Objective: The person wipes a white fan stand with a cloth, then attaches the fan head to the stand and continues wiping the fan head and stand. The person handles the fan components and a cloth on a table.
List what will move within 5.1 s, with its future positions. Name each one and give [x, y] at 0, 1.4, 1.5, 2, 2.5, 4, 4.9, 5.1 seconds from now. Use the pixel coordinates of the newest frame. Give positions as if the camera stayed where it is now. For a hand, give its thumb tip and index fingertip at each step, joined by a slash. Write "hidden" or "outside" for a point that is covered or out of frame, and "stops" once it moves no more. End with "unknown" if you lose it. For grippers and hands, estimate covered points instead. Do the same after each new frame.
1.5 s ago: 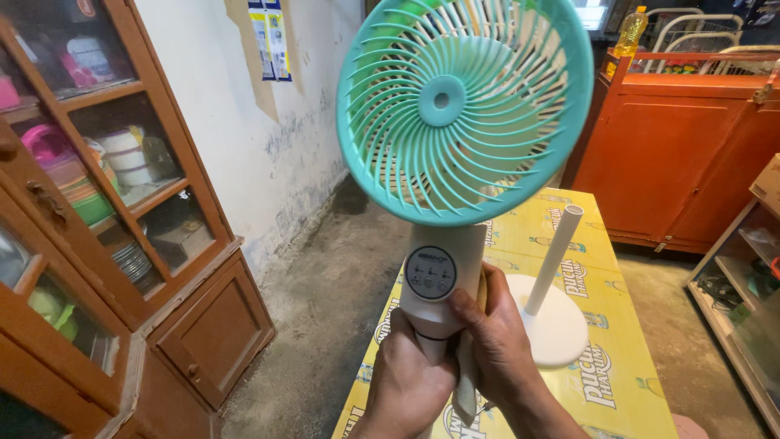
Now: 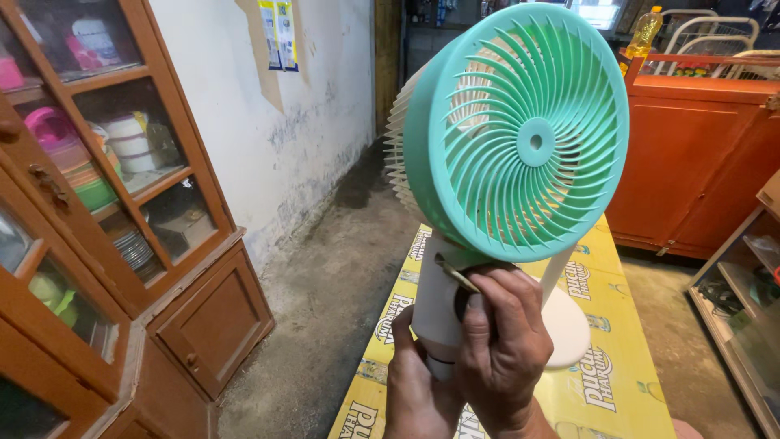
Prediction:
teal and white fan head with stem: [500, 183] [453, 146] [458, 146] [472, 152] [483, 170] [408, 140] [389, 184] [379, 171]
stained olive-beige cloth: [469, 278] [410, 300] [424, 321] [499, 285] [445, 271] [473, 366] outside [428, 401]
left hand: [477, 341]/[431, 301] [386, 319]/[426, 290] [387, 319]/[433, 297] [484, 378]/[447, 300] [453, 342]/[402, 292] [461, 336]/[438, 290] [467, 318]/[455, 274] [449, 295]/[435, 249]
right hand: [471, 296]/[472, 278] [434, 355]/[415, 321] [449, 361]/[434, 336] [517, 309]/[505, 296] [449, 322]/[439, 291] [457, 401]/[482, 339] [453, 385]/[445, 375] outside/[420, 394]

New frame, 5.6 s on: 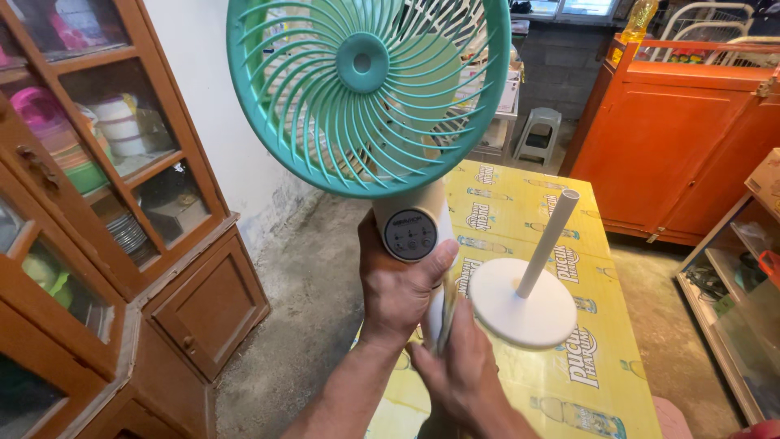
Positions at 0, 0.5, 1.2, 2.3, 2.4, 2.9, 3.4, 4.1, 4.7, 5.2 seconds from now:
teal and white fan head with stem: [380, 128] [423, 152] [386, 227] [403, 261] [401, 267] [403, 280] [423, 260] [425, 265] [397, 251] [414, 256]
stained olive-beige cloth: [447, 320] [465, 332] [480, 350] [474, 282] [446, 308] [439, 316] [435, 326] [529, 282] [480, 294] [493, 281]
left hand: [452, 247]/[399, 208] [461, 296]/[400, 242] [394, 303]/[386, 265] [446, 311]/[438, 280] [453, 305]/[446, 274] [447, 312]/[444, 283] [426, 323]/[424, 296] [403, 327]/[406, 304] [401, 336]/[405, 316] [333, 278]/[326, 246]
right hand: [412, 346]/[453, 290] [429, 346]/[443, 308] [495, 350]/[480, 333] [489, 206]/[477, 169] [438, 200]/[425, 173] [399, 222]/[384, 205] [468, 312]/[444, 295] [515, 222]/[492, 175] [487, 289]/[456, 291] [494, 264]/[456, 273]

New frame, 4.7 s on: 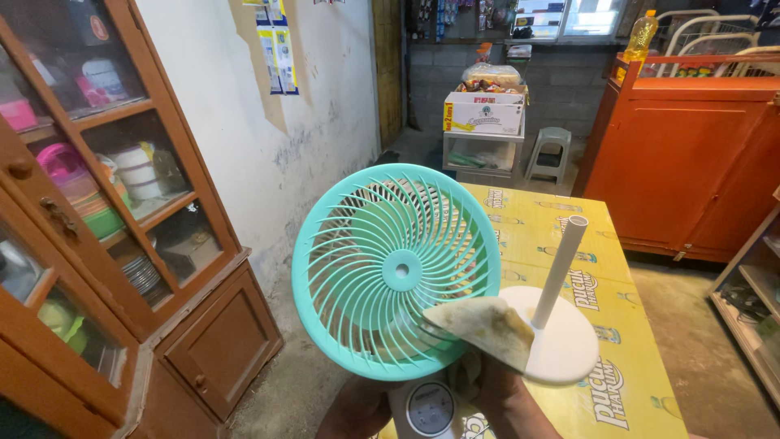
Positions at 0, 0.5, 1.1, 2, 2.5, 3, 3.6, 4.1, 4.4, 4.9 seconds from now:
teal and white fan head with stem: [400, 287] [416, 292] [414, 290] [442, 304] [414, 316] [420, 281] [417, 292] [431, 295] [432, 289] [429, 284]
stained olive-beige cloth: [487, 329] [499, 317] [505, 311] [532, 342] [495, 355] [472, 218] [432, 251] [496, 295] [497, 288] [493, 295]
left hand: [404, 377]/[410, 354] [331, 321]/[326, 286] [309, 271]/[318, 245] [371, 314]/[340, 242] [403, 322]/[354, 256] [436, 307]/[390, 250] [438, 309]/[384, 255] [406, 324]/[373, 258] [415, 328]/[375, 246] [429, 308]/[397, 228]
right hand: [494, 324]/[462, 326] [499, 299]/[461, 308] [515, 308]/[475, 291] [520, 325]/[486, 316] [499, 316]/[489, 303] [487, 198]/[489, 153] [439, 250]/[431, 231] [480, 226]/[470, 234] [477, 223]/[467, 219] [477, 227]/[465, 225]

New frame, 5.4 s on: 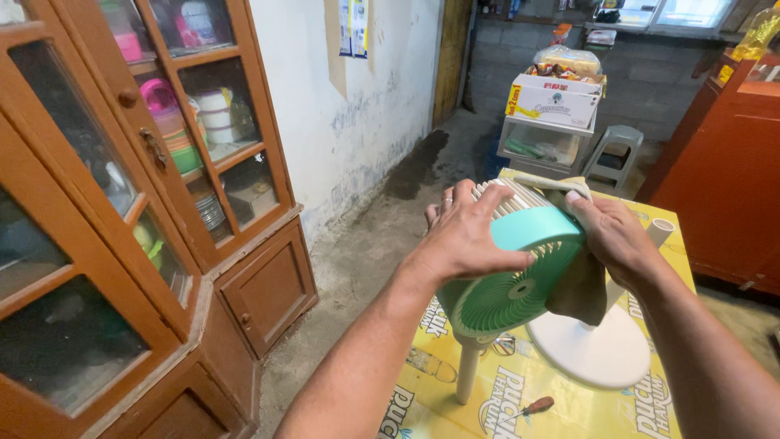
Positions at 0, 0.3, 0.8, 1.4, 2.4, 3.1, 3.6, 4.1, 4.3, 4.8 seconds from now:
teal and white fan head with stem: [509, 274] [506, 279] [510, 276] [493, 279] [484, 272] [465, 293] [470, 277] [465, 279] [462, 277] [469, 279]
stained olive-beige cloth: [580, 274] [536, 170] [575, 252] [506, 185] [548, 294] [491, 216] [519, 320] [537, 294] [503, 346] [552, 250]
left hand: [525, 266]/[507, 190] [540, 259]/[502, 181] [536, 261]/[492, 181] [537, 251]/[506, 197] [501, 260]/[463, 184] [482, 268]/[458, 203] [444, 278]/[446, 202] [420, 282]/[450, 207] [418, 285]/[447, 209] [427, 291]/[454, 211]
right hand: [573, 199]/[550, 208] [549, 193]/[536, 166] [563, 192]/[552, 186] [547, 198]/[534, 176] [564, 237]/[545, 245] [519, 211]/[509, 212] [540, 254]/[518, 257] [536, 239]/[510, 242] [513, 282]/[496, 279] [530, 261]/[498, 252]

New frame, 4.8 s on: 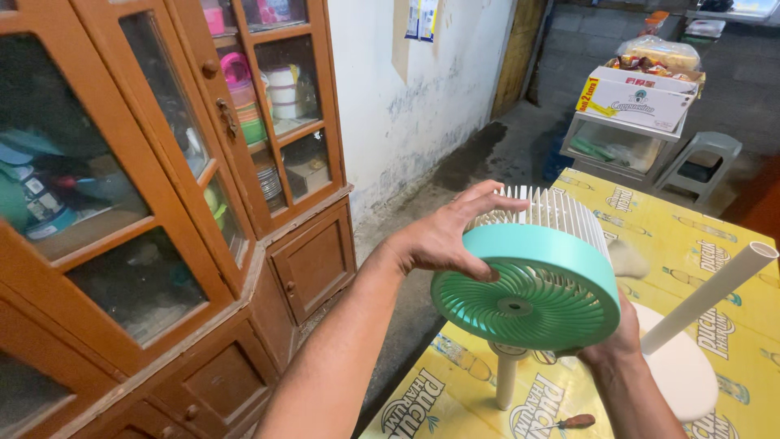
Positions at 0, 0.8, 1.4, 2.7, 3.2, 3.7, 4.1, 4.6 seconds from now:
teal and white fan head with stem: [526, 278] [546, 288] [569, 296] [556, 312] [545, 306] [533, 302] [532, 307] [529, 308]
stained olive-beige cloth: [625, 260] [639, 268] [650, 275] [630, 326] [523, 393] [586, 347] [576, 317] [583, 325]
left hand: [483, 284]/[523, 205] [514, 301]/[549, 218] [539, 235]/[520, 203] [550, 302]/[568, 235] [557, 279]/[554, 219] [554, 269]/[537, 213] [563, 273]/[545, 215] [569, 278]/[550, 216]
right hand: [597, 269]/[560, 255] [597, 278]/[568, 261] [614, 303]/[580, 302] [624, 269]/[601, 271] [576, 343]/[556, 333] [558, 359]/[570, 350] [562, 340]/[567, 302] [562, 339]/[562, 326]

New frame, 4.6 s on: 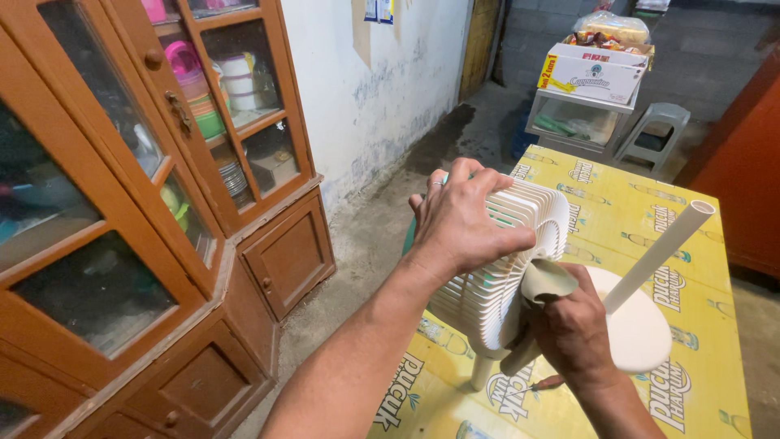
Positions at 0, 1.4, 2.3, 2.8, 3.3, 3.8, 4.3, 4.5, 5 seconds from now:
teal and white fan head with stem: [490, 278] [488, 272] [505, 282] [505, 270] [495, 272] [492, 275] [495, 281] [500, 278] [506, 272]
stained olive-beige cloth: [542, 290] [533, 281] [543, 294] [519, 328] [541, 273] [545, 195] [556, 192] [571, 214] [567, 254]
left hand: [525, 246]/[506, 188] [518, 239]/[502, 189] [524, 264]/[493, 183] [521, 244]/[490, 179] [524, 242]/[492, 178] stops
right hand: [524, 306]/[523, 293] [522, 315]/[518, 292] [533, 314]/[529, 280] [507, 332]/[517, 301] [526, 276]/[531, 246] [548, 199]/[538, 178] [567, 193]/[564, 176] [584, 207]/[574, 203] [574, 236]/[567, 237]

